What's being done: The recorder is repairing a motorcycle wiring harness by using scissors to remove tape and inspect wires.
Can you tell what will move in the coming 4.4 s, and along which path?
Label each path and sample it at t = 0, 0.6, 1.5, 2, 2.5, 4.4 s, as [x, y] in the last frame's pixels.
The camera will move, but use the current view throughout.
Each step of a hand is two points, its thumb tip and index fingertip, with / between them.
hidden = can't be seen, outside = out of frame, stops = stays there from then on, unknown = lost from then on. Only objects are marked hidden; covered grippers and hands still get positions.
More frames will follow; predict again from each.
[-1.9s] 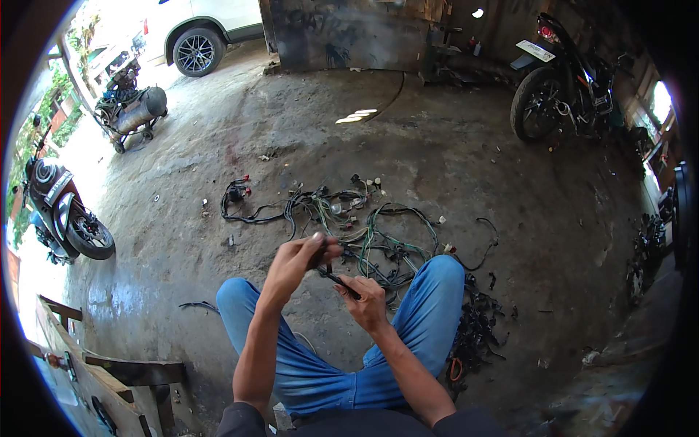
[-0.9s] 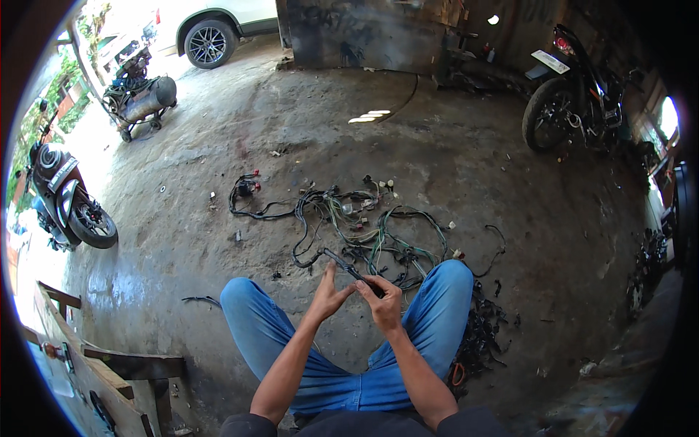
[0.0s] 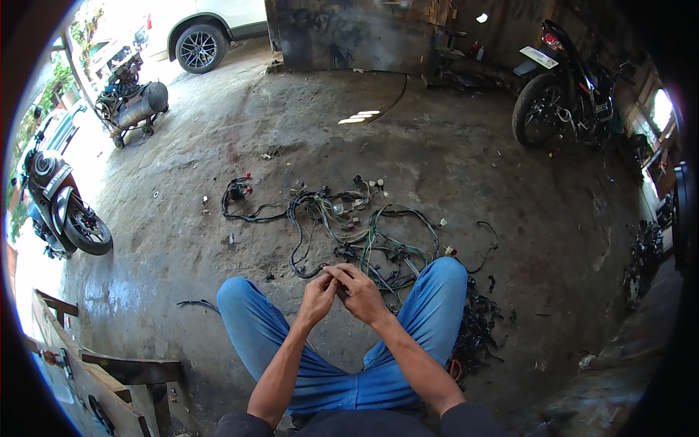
left hand: [337, 278]/[341, 277] [329, 265]/[341, 264] [333, 266]/[347, 269] [334, 266]/[339, 276] [328, 266]/[335, 270] [328, 264]/[328, 258]
right hand: [338, 289]/[329, 269] [356, 255]/[349, 250] [355, 278]/[349, 277] [350, 300]/[343, 281] [348, 295]/[347, 286] [345, 277]/[339, 278]

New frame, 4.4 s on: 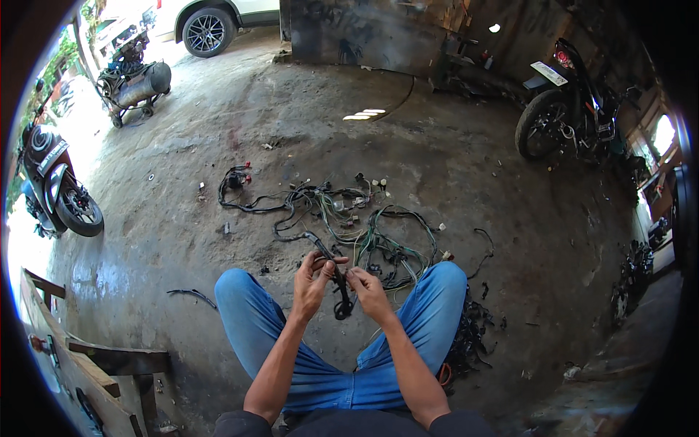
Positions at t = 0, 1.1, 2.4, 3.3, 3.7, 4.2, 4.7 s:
motorcycle wiring harness: [335, 233] [334, 231] [338, 221] [341, 222] [346, 222] [339, 223] [334, 223]
strip of black tape: hidden [340, 295] hidden [347, 269] [363, 245] hidden hidden
left hand: [331, 262]/[330, 255] [327, 272]/[336, 285] [346, 247]/[344, 259] [345, 253]/[351, 258] [352, 268]/[348, 261] [350, 272]/[343, 265] [352, 258]/[356, 264]
right hand: [345, 276]/[339, 277] [352, 283]/[358, 268] [354, 260]/[368, 249] [349, 277]/[349, 272] [379, 231]/[378, 226] [363, 225]/[368, 209] [338, 280]/[347, 261]

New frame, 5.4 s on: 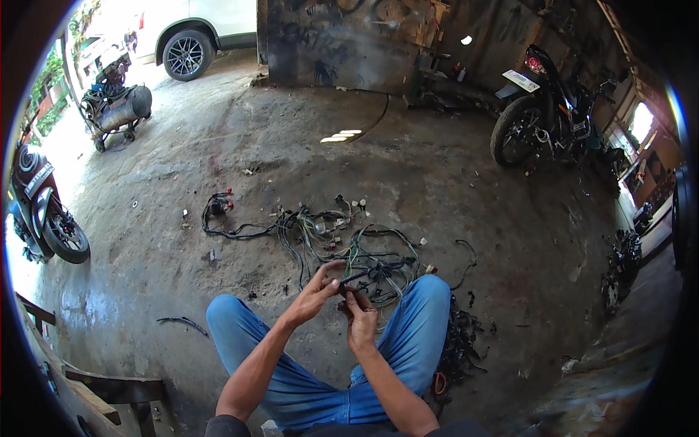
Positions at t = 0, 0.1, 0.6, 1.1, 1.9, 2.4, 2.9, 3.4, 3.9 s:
strip of black tape: [344, 294] [338, 298] [377, 219] [360, 253] [338, 298] [334, 310] [363, 257] [350, 261] hidden
left hand: [338, 281]/[344, 269] [338, 281]/[342, 269] [343, 285]/[336, 288] [329, 276]/[330, 284] [343, 283]/[342, 288] [329, 266]/[335, 274] [332, 284]/[328, 267] [325, 294]/[322, 275] [330, 294]/[330, 275]
right hand: [348, 294]/[347, 288] [344, 298]/[342, 293] [397, 208]/[385, 212] [342, 301]/[342, 288] [337, 303]/[345, 316] [338, 328]/[352, 342] [396, 229]/[420, 242] [366, 243]/[376, 241] [348, 307]/[348, 295]

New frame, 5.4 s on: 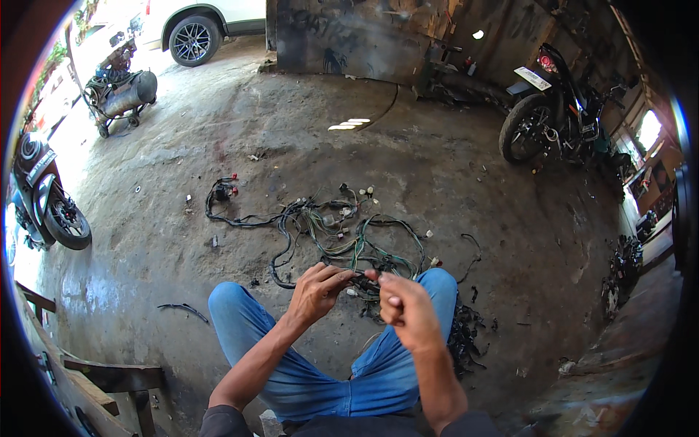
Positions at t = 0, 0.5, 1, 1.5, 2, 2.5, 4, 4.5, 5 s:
strip of black tape: hidden [380, 257] [359, 282] [342, 301] [366, 291] [369, 236] [394, 242] [363, 274] [341, 295]
left hand: [347, 285]/[353, 274] [350, 286]/[344, 281] [342, 274]/[331, 268] [343, 286]/[341, 277] [345, 284]/[347, 276] [348, 281]/[343, 272] [338, 276]/[334, 267] [341, 279]/[335, 269] [338, 283]/[326, 276]
right hand: [391, 274]/[373, 277] [420, 173]/[426, 184] [339, 350]/[335, 323] [349, 296]/[343, 293] [382, 307]/[374, 304] [393, 181]/[395, 162] [419, 211]/[431, 216] [357, 347]/[353, 327] [341, 287]/[336, 283]

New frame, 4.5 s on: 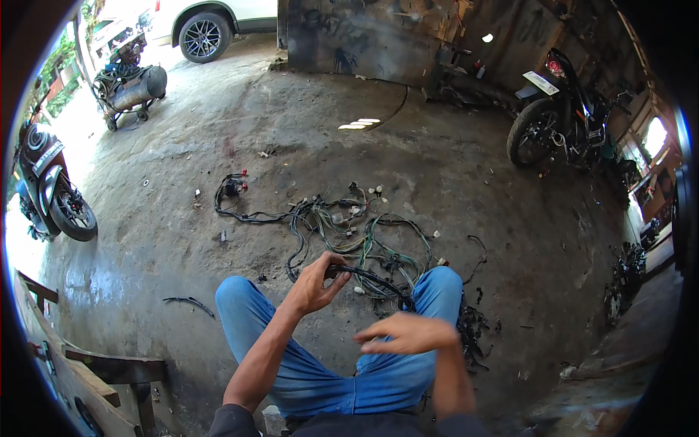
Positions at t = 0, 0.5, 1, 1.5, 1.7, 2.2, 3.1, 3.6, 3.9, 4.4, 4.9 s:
strip of black tape: [368, 270] [345, 292] [356, 291] [348, 296] [345, 297] [339, 300] [374, 294] [395, 228] [391, 244] [383, 270] [375, 296]
right hand: [362, 342]/[357, 322] [345, 284]/[341, 280] [362, 311]/[365, 306] [338, 200]/[344, 179] [342, 291]/[339, 276] [340, 296]/[342, 282] [411, 333]/[410, 316] [445, 180]/[447, 175] [346, 315]/[358, 293] [336, 295]/[335, 290] [393, 326]/[385, 316]

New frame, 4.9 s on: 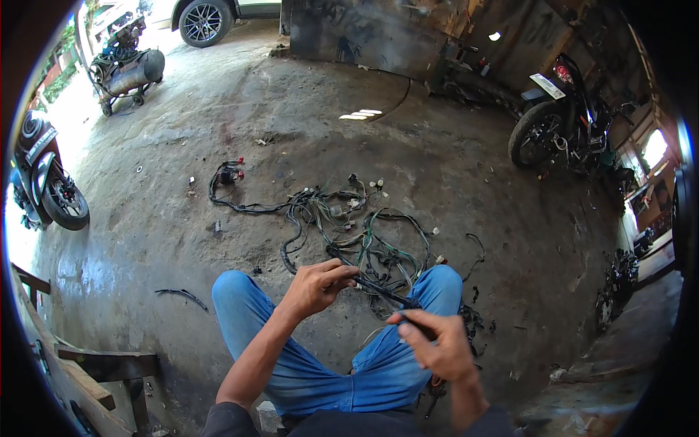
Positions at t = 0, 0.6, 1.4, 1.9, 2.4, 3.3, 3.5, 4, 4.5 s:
motorcycle wiring harness: [333, 227] [341, 231] [338, 232] [358, 221] [343, 231] [345, 232] [342, 230] [340, 227] [356, 229]
orange-handled scissors: [436, 380] [436, 380] [436, 380] [436, 380] [436, 380] [436, 374] [451, 376] [462, 394] [499, 320]
strip of black tape: [382, 298] [440, 222] [337, 280] [347, 297] [466, 328] hidden hidden hidden hidden
left hand: [350, 282]/[353, 270] [352, 285]/[351, 271] [330, 255]/[315, 261] [319, 257]/[326, 244] [326, 273]/[337, 244] [360, 280]/[360, 265] [358, 285]/[365, 272] [339, 281]/[360, 279] [331, 273]/[352, 272]
right hand: [401, 330]/[392, 319] [521, 137]/[528, 132] [358, 311]/[362, 309] [368, 248]/[356, 230] [462, 341]/[469, 337] [439, 370]/[442, 376] [438, 382]/[458, 380] [462, 386]/[471, 396] [489, 326]/[495, 315]

